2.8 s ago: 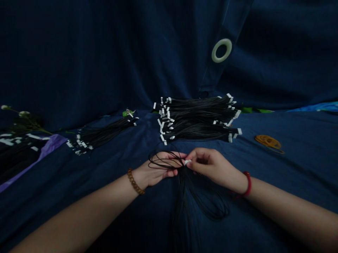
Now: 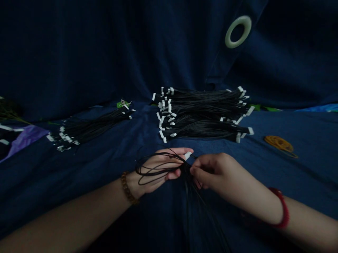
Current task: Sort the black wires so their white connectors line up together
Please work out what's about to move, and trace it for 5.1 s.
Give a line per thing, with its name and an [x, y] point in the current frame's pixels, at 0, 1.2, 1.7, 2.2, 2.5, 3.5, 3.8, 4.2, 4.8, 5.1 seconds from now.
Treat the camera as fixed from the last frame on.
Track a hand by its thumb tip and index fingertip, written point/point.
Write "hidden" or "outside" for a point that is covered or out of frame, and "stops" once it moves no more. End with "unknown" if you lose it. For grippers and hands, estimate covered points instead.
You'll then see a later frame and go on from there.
looped black wire bundle with white connectors: [184, 165] [181, 164] [180, 164] [182, 167] [184, 169] [183, 172] [188, 180] [188, 180] [187, 176] [186, 177]
left hand: [185, 161]/[192, 152] [184, 163]/[190, 149] [184, 165]/[189, 148] [184, 166]/[191, 150] [185, 164]/[193, 153] [184, 167]/[185, 149] [189, 177]/[190, 158] [191, 177]/[191, 157] [187, 170]/[188, 154] [186, 170]/[188, 155]
right hand: [194, 171]/[192, 182] [215, 178]/[217, 182] [219, 177]/[221, 187] [219, 181]/[225, 200] [213, 175]/[214, 187] [220, 182]/[206, 192] [220, 198]/[196, 193] [212, 192]/[196, 185] [270, 151]/[271, 164] unknown

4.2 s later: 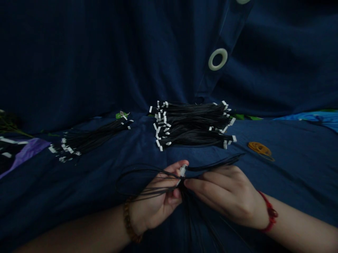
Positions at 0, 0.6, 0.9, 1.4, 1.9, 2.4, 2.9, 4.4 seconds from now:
left hand: [183, 180]/[183, 163] [180, 174]/[181, 161] [179, 175]/[181, 161] [178, 175]/[178, 159] [179, 175]/[179, 160] [181, 175]/[181, 161] [183, 174]/[186, 165] [185, 179]/[185, 165]
right hand: [198, 191]/[186, 186] [233, 156]/[233, 166] [284, 115]/[280, 125] [207, 183]/[212, 192] [206, 185]/[211, 193] [208, 186]/[212, 199] [204, 186]/[204, 195] [207, 196]/[197, 191]

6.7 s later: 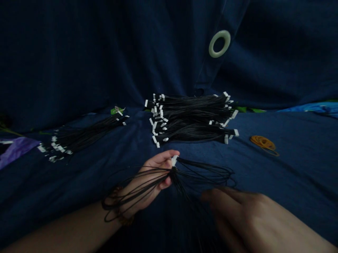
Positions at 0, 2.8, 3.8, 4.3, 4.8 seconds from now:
looped black wire bundle with white connectors: [174, 171] [179, 184] [180, 186] [183, 186] [173, 171]
left hand: [176, 167]/[178, 154] [184, 182]/[188, 164] [186, 174]/[188, 167] [188, 174]/[191, 168] [173, 170]/[172, 152]
right hand: [222, 209]/[209, 214] [215, 195]/[213, 204] [210, 192]/[212, 205] [201, 188]/[197, 192] outside/[202, 229]

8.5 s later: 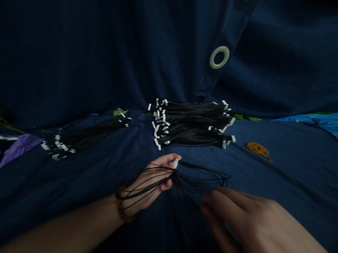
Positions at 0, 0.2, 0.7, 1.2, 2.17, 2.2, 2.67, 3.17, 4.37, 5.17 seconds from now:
looped black wire bundle with white connectors: [174, 173] [175, 173] [175, 174] [175, 173] [173, 171] [173, 171] [174, 171] [175, 173] [175, 174] [180, 182]
right hand: [209, 211]/[201, 221] [208, 209]/[198, 216] [221, 179]/[221, 182] [221, 174]/[218, 177] [214, 177]/[212, 176] [214, 178]/[212, 177] [219, 186]/[214, 183] unknown

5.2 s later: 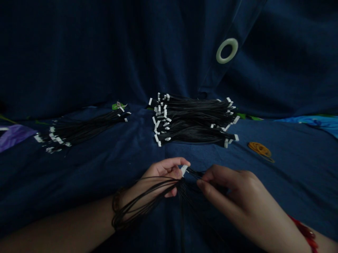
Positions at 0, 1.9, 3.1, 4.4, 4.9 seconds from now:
looped black wire bundle with white connectors: [181, 181] [178, 171] [177, 172] [179, 181] [179, 180]
left hand: [187, 168]/[189, 164] [181, 163]/[182, 156] [181, 161]/[182, 154] unknown
right hand: [200, 183]/[202, 192] [226, 222]/[217, 235] [191, 195]/[187, 198] [187, 196]/[182, 207] [197, 194]/[189, 199]

